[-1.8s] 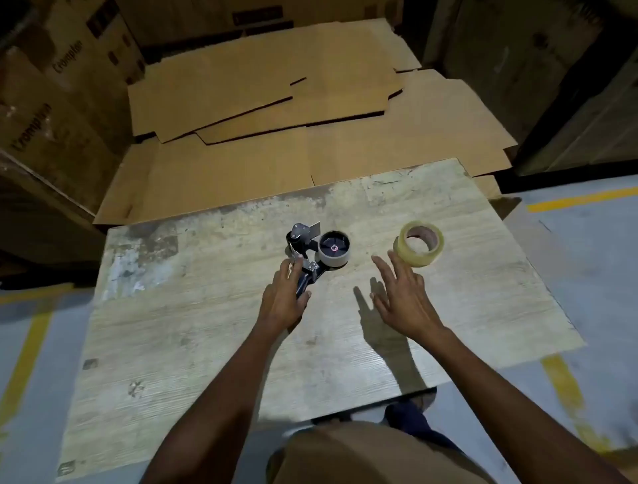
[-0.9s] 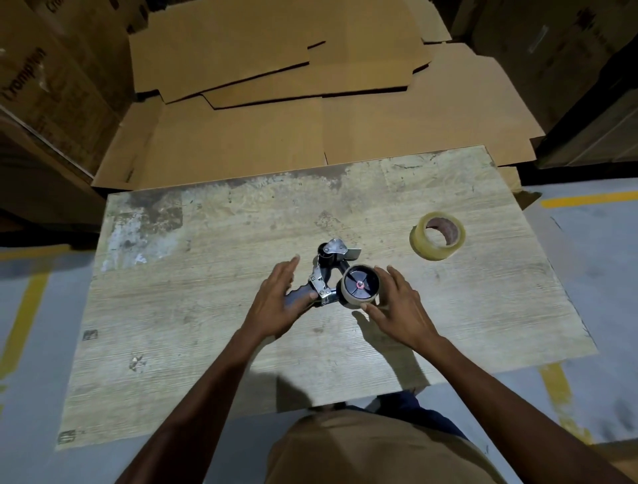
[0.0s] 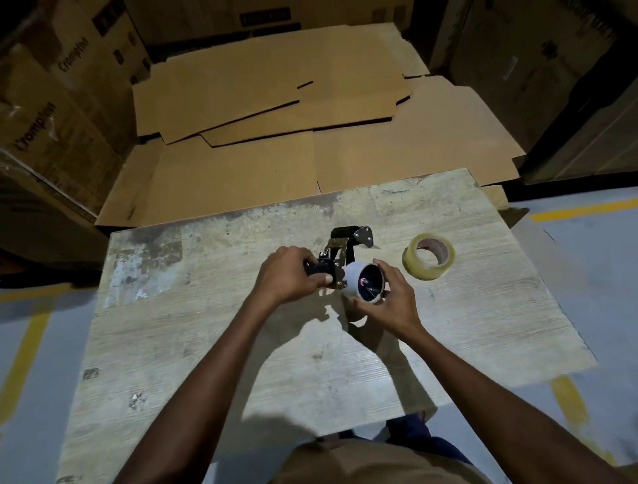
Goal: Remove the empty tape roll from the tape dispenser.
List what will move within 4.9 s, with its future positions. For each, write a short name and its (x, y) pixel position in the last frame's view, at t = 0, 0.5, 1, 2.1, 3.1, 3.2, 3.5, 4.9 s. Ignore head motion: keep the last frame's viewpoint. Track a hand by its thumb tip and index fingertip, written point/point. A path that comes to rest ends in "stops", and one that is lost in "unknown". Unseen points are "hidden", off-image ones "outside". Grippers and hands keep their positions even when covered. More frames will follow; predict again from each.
black handheld tape dispenser: (337, 263) (350, 252) (337, 293) (335, 302) stops
empty cardboard tape core: (365, 281) (377, 271) (368, 295) (365, 305) (365, 304) (364, 306) (367, 308) (369, 296)
left hand: (331, 275)/(314, 272) (330, 258)/(326, 247) (319, 297)/(316, 305) (347, 260)/(334, 288) (346, 257)/(328, 295) (346, 257)/(328, 295) (347, 259)/(329, 295) (339, 259)/(328, 291)
right hand: (351, 300)/(373, 262) (362, 286)/(387, 252) (362, 316)/(372, 274) (351, 322)/(367, 278) (356, 329)/(359, 289) (357, 331)/(357, 290) (363, 331)/(360, 287) (354, 308)/(380, 279)

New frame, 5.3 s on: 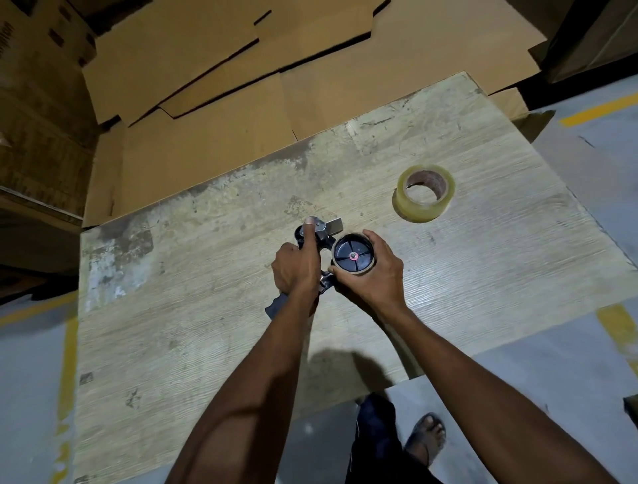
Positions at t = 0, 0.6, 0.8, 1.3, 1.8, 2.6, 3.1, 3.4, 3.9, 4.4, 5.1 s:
empty cardboard tape core: (353, 254) (354, 257) (354, 257) (354, 259) (355, 265) (355, 267) (357, 266) (356, 265) (352, 265) (358, 255) (360, 258)
left hand: (309, 219)/(307, 258) (312, 219)/(308, 261) (313, 218)/(308, 262) (314, 218)/(307, 260) (323, 220)/(305, 261) (322, 221)/(306, 261) (322, 221)/(307, 262) (322, 221)/(307, 262) (319, 221)/(302, 262) (321, 215)/(309, 255) (324, 214)/(310, 254)
right hand: (332, 268)/(364, 233) (335, 272)/(356, 237) (333, 269)/(357, 238) (333, 270)/(357, 241) (338, 282)/(358, 238) (343, 286)/(345, 246) (334, 284)/(372, 238) (333, 278)/(365, 245) (343, 290)/(346, 243) (338, 272)/(360, 239) (342, 274)/(361, 237)

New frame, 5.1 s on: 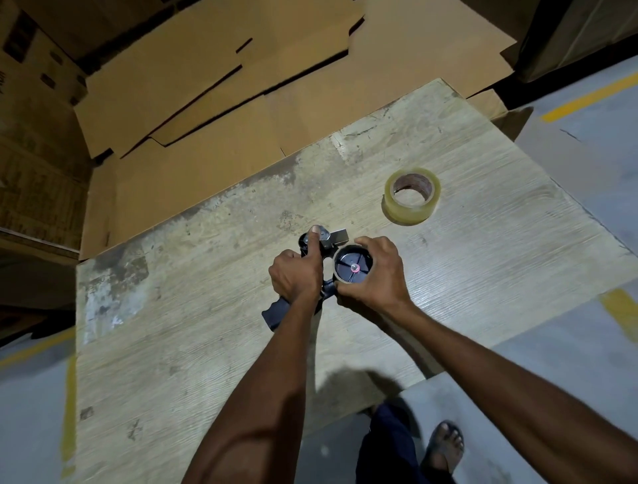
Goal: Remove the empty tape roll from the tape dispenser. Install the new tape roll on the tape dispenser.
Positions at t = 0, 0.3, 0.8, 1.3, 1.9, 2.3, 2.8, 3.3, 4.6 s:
empty cardboard tape core: (354, 265) (355, 268) (353, 265) (355, 268) (354, 266) (356, 190) (383, 210) (439, 234) (465, 241)
right hand: (337, 283)/(353, 245) (330, 286)/(376, 247) (334, 280)/(355, 245) (355, 291)/(340, 252) (331, 275)/(362, 244) (337, 209)/(364, 159) (362, 231)/(389, 184) (412, 245)/(454, 218) (389, 224)/(423, 155)

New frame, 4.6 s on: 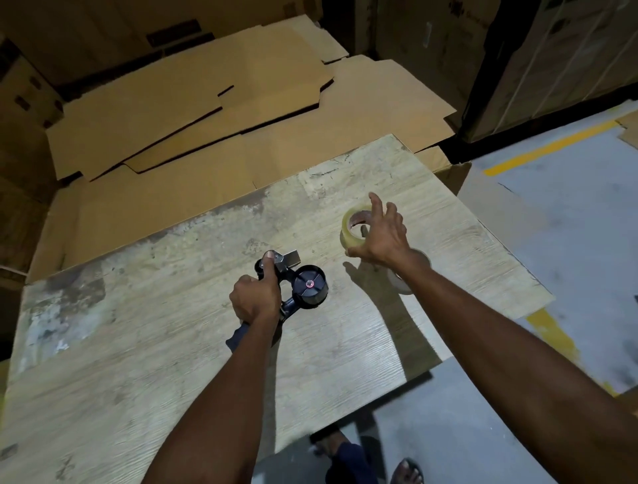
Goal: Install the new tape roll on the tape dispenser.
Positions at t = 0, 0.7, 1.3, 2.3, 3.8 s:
black handheld tape dispenser: (279, 297) (266, 297) (248, 303) (239, 306) (241, 303)
full yellowish clear tape roll: (363, 229) (345, 232) (292, 280) (274, 283) (274, 281)
left hand: (266, 252)/(263, 290) (251, 253)/(250, 291) (231, 261)/(231, 301) (237, 277)/(235, 291) (247, 275)/(229, 284)
right hand: (344, 252)/(373, 194) (331, 253)/(368, 208) (282, 313)/(303, 248) (258, 310)/(287, 246) (289, 261)/(295, 266)

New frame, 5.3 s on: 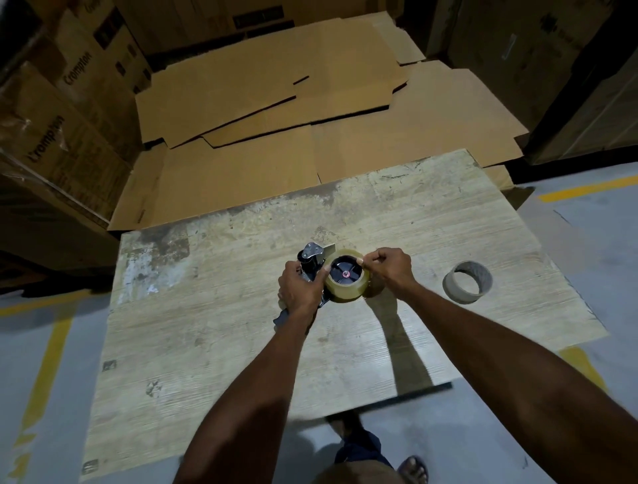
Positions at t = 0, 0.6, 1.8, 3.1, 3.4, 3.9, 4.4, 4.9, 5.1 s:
black handheld tape dispenser: (315, 283) (315, 281) (340, 248) (334, 231) (326, 233) (325, 270) (323, 277) stops
full yellowish clear tape roll: (346, 274) (345, 273) (362, 264) (353, 250) (350, 250) (356, 279) stops
left hand: (330, 263)/(306, 266) (304, 276)/(300, 274) (324, 253)/(313, 234) (321, 242)/(311, 237) (307, 244)/(297, 240) (297, 281)/(288, 280) (304, 285)/(292, 290) (306, 284)/(291, 292) (309, 280)/(295, 286)
right hand: (361, 259)/(365, 263) (339, 290)/(354, 246) (383, 231)/(383, 226) (348, 221)/(349, 218) (351, 221)/(349, 213) (358, 269)/(361, 252) (363, 285)/(368, 269) (355, 294)/(367, 269) (348, 297)/(371, 264)

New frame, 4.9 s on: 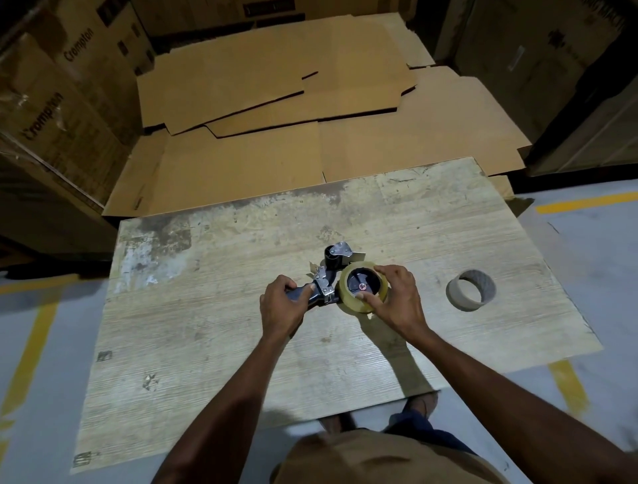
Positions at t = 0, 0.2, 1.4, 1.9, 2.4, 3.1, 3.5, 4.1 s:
full yellowish clear tape roll: (363, 286) (363, 287) (361, 284) (362, 284) (361, 284) (374, 272) stops
left hand: (312, 284)/(296, 291) (316, 280)/(301, 286) (333, 279)/(335, 273) (339, 283)/(339, 275) (335, 281)/(337, 276) (351, 279)/(350, 273) (352, 274)/(352, 269) (348, 273)/(344, 275)
right hand: (361, 297)/(374, 273) (354, 300)/(378, 267) (356, 309)/(373, 249) (360, 309)/(374, 246) (353, 310)/(372, 248) (367, 298)/(382, 236) (368, 297)/(384, 237) (360, 295)/(385, 240)

